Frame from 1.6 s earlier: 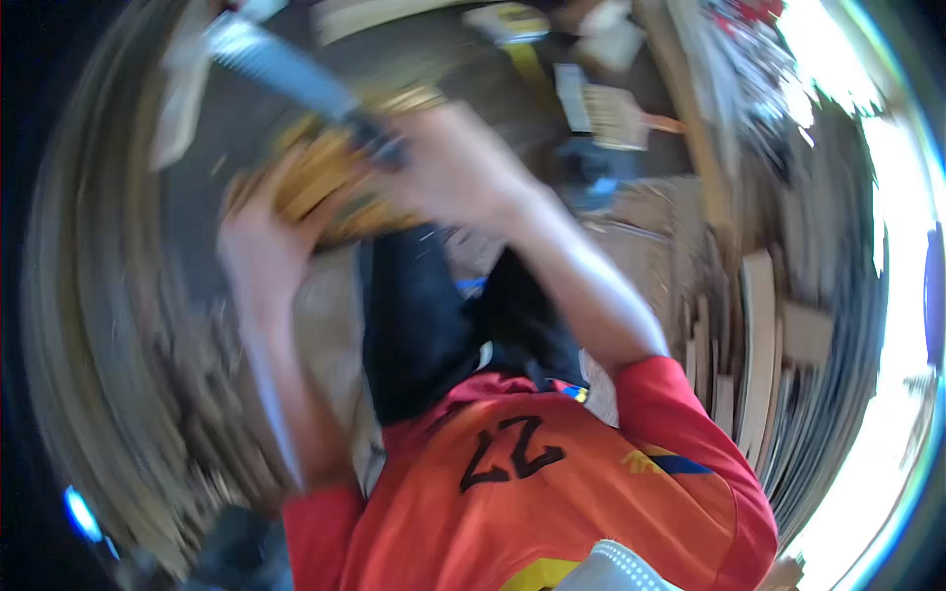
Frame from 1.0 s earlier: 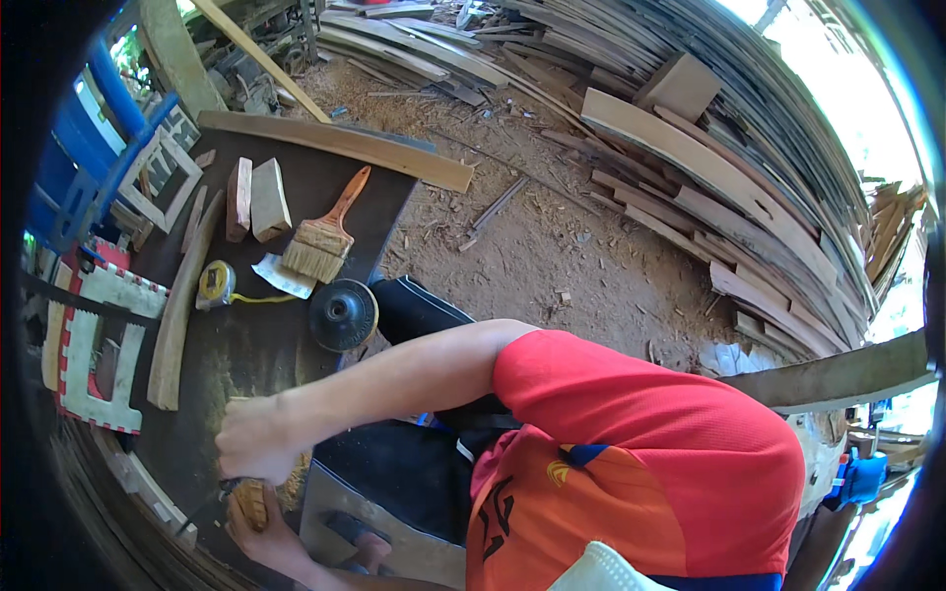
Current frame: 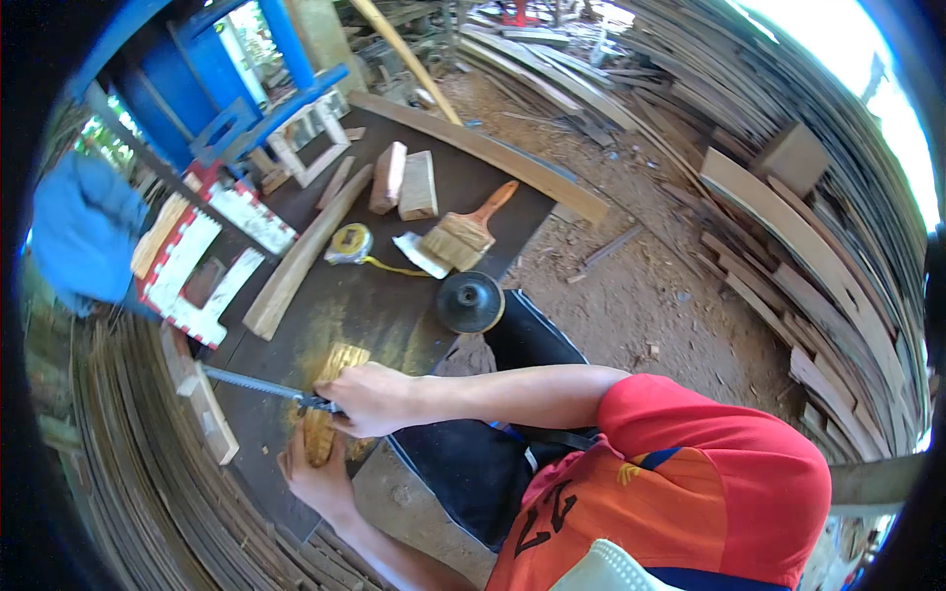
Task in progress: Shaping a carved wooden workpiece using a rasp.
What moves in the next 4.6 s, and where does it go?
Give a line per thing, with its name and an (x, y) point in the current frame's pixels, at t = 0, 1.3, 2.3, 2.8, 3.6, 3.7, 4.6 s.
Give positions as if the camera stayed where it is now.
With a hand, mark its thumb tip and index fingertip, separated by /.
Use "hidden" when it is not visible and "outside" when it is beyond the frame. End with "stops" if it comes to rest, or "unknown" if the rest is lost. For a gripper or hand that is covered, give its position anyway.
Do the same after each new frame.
narrow hand saw with black handle: (307, 399) (383, 417) (360, 423) (441, 437) (494, 423) (501, 401) (413, 391)
notched yellowish wooden workpiece: (325, 408) (337, 409) (331, 402) (342, 400) (358, 386) (357, 387) (359, 378)
left hand: (336, 440)/(300, 424) (355, 423)/(315, 424) (348, 429)/(311, 429) (354, 423)/(313, 423) (372, 408)/(327, 411) (372, 409)/(327, 408) (369, 406)/(338, 412)
right hand: (340, 421)/(333, 399) (397, 432)/(412, 418) (376, 437)/(404, 432) (440, 447)/(461, 444) (500, 437)/(515, 434) (511, 415)/(525, 412) (425, 398)/(437, 386)

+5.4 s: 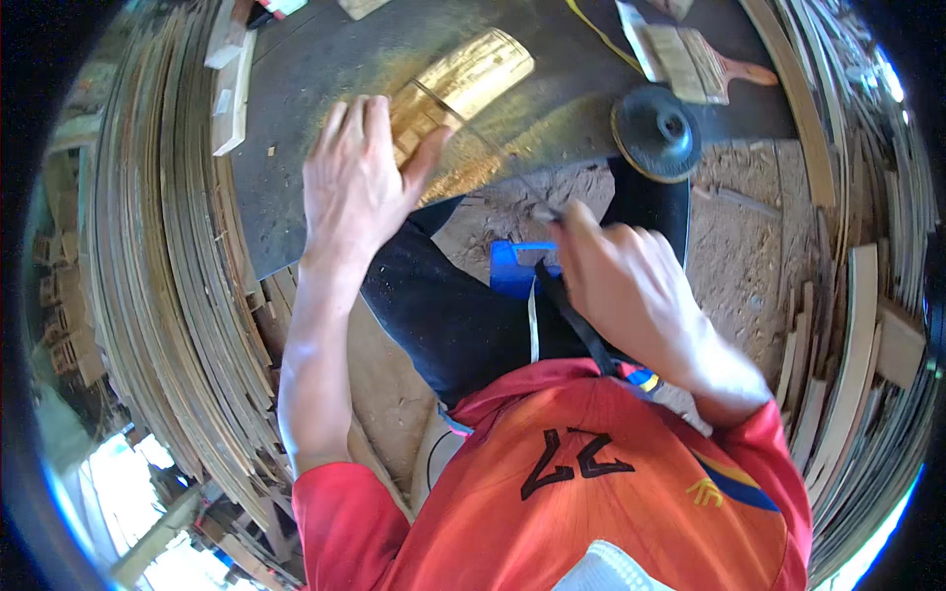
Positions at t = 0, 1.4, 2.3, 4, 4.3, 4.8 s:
narrow hand saw with black handle: (551, 213) (521, 133) (481, 139) (628, 219) (639, 227) (623, 235)
notched yellowish wooden workpiece: (443, 96) (456, 81) (453, 81) (450, 84) (454, 79) (458, 78)
left hand: (444, 133)/(383, 121) (468, 130)/(399, 64) (445, 111)/(399, 72) (439, 101)/(429, 91) (437, 104)/(427, 86) (445, 108)/(426, 83)
right hand: (554, 236)/(576, 230) (518, 145)/(540, 159) (491, 117)/(481, 167) (614, 247)/(620, 260) (622, 250)/(627, 263) (608, 258)/(608, 266)

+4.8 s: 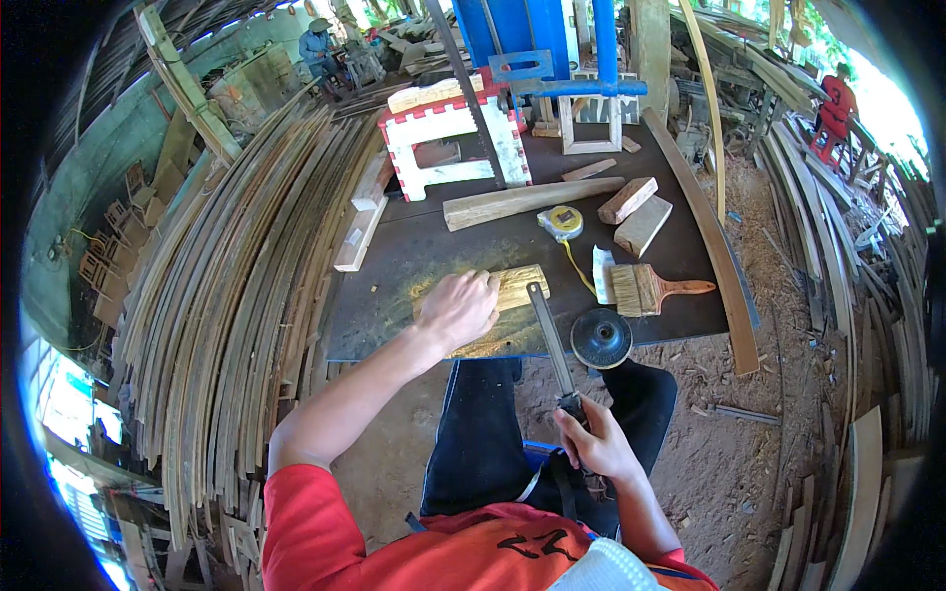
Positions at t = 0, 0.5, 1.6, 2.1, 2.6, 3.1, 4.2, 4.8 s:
narrow hand saw with black handle: (571, 402) (568, 402) (526, 349) (525, 350) (523, 349) (518, 350) (516, 330) (514, 320)
left hand: (487, 307)/(481, 288) (485, 308)/(483, 288) (495, 314)/(473, 279) (496, 313)/(474, 282) (492, 316)/(473, 281) (498, 316)/(473, 286) (490, 298)/(472, 272) (477, 273)/(473, 261)
right hand: (556, 413)/(558, 422) (554, 415)/(553, 418) (527, 357)/(539, 368) (523, 359)/(538, 371) (519, 357)/(534, 370) (515, 360)/(531, 372) (520, 349)/(529, 355) (512, 319)/(520, 356)

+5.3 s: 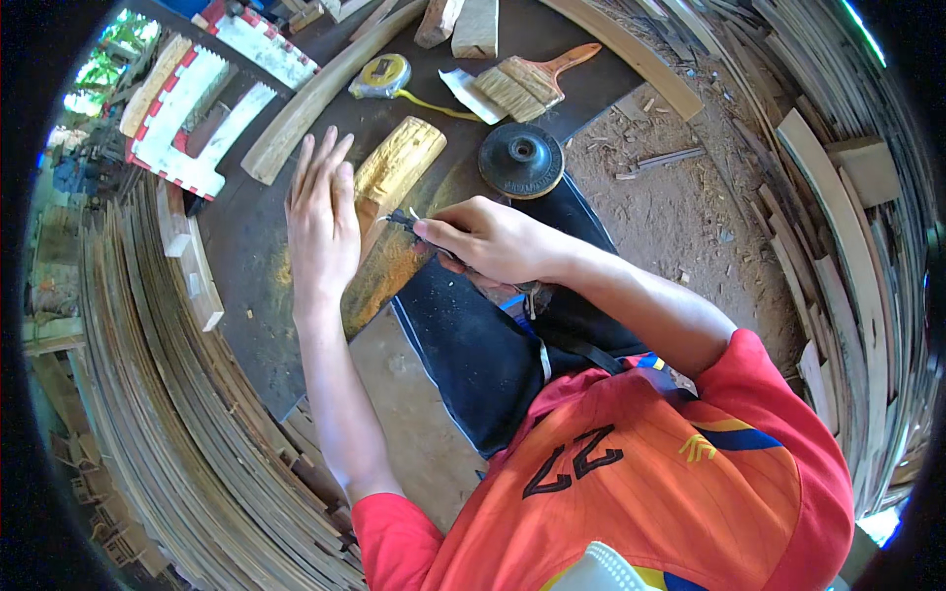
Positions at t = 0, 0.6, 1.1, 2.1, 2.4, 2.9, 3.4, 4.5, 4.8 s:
left hand: (347, 166)/(347, 136) (310, 166)/(280, 163) (344, 206)/(324, 185) (375, 212)/(335, 189) (376, 211)/(342, 193) (376, 216)/(337, 191) stops
right hand: (417, 229)/(434, 264) (413, 236)/(435, 252) (406, 229)/(427, 262) (404, 225)/(432, 252) (394, 208)/(410, 255) (388, 225)/(416, 249) (400, 218)/(430, 252) (414, 209)/(447, 246) (411, 211)/(445, 246)

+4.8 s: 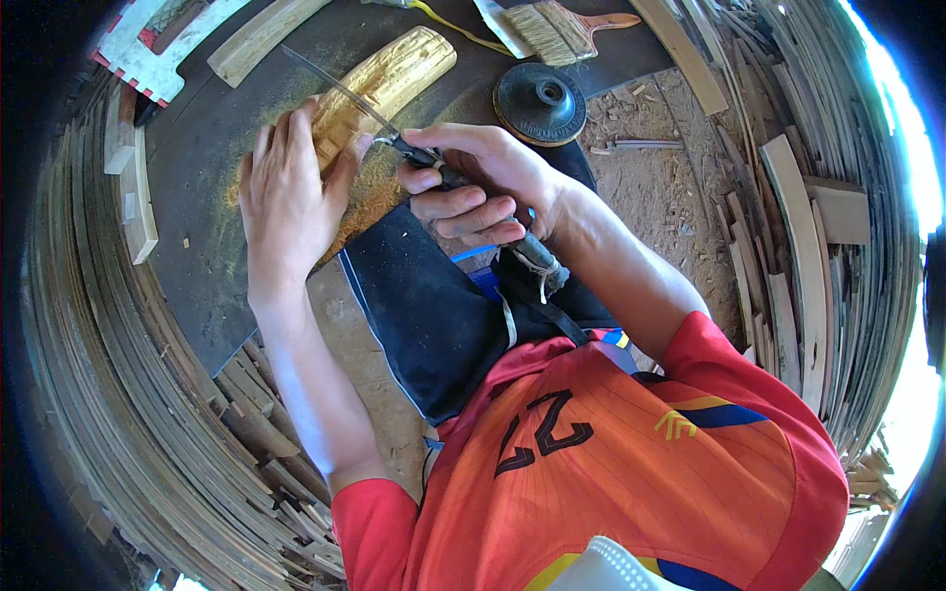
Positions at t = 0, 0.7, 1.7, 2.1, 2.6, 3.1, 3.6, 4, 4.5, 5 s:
narrow hand saw with black handle: (406, 146) (405, 155) (404, 148) (407, 136) (433, 124) (520, 149) (578, 152) (604, 145) (577, 164) (619, 142)
left hand: (359, 141)/(314, 106) (361, 141)/(312, 105) (345, 145)/(306, 111) (356, 139)/(308, 112) (367, 135)/(314, 104) (358, 112)/(339, 80) (355, 110)/(356, 91) (361, 133)/(356, 100) (361, 116)/(343, 107) (357, 107)/(343, 104)
right hand: (406, 130)/(440, 179) (409, 144)/(443, 194) (389, 159)/(428, 207) (396, 145)/(437, 194) (422, 130)/(473, 186) (487, 174)/(538, 216) (555, 172)/(562, 202) (585, 166)/(582, 191) (562, 187)/(566, 200) (595, 151)/(601, 176)

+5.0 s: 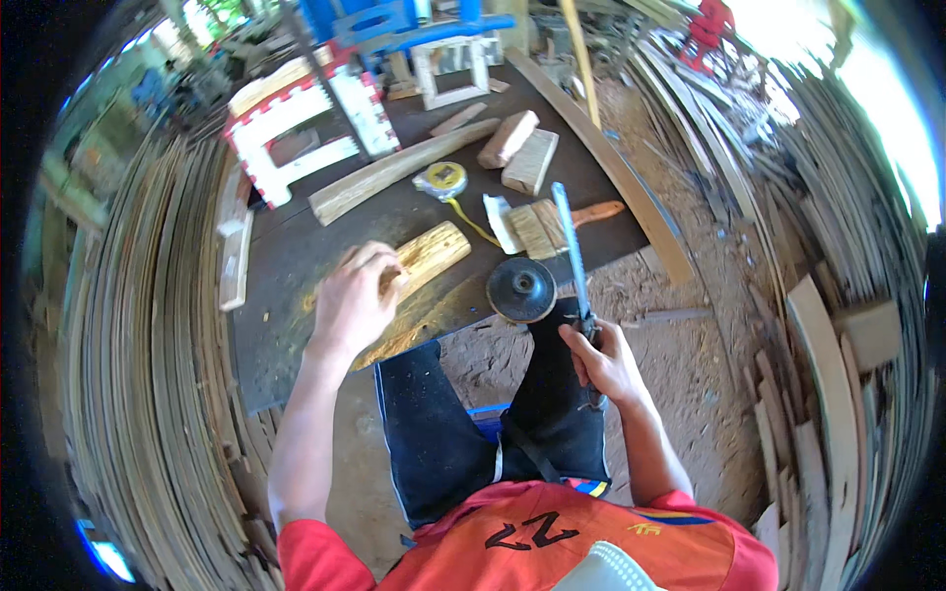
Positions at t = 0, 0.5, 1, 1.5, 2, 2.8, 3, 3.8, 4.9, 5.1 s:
narrow hand saw with black handle: (587, 322) (614, 268) (473, 318) (462, 322) (441, 301) (443, 296) (444, 299) (504, 315) (456, 313) (460, 306)
notched yellowish wooden workpiece: (417, 262) (417, 266) (410, 270) (408, 271) (410, 266) (411, 270) (411, 271) (401, 283) (412, 271) (410, 271)
left hand: (402, 276)/(394, 271) (410, 278)/(401, 276) (409, 292)/(384, 264) (406, 295)/(378, 268) (396, 286)/(379, 262) (399, 289)/(377, 263) (404, 291)/(377, 265) (358, 265)/(358, 260) (410, 297)/(375, 266) (411, 296)/(374, 266)
right hand: (564, 330)/(571, 350) (586, 277)/(600, 309) (478, 333)/(492, 322) (472, 346)/(481, 332) (462, 332)/(464, 315) (435, 308)/(456, 315) (440, 305)/(454, 335) (492, 343)/(512, 333) (462, 332)/(477, 324) (465, 324)/(480, 316)

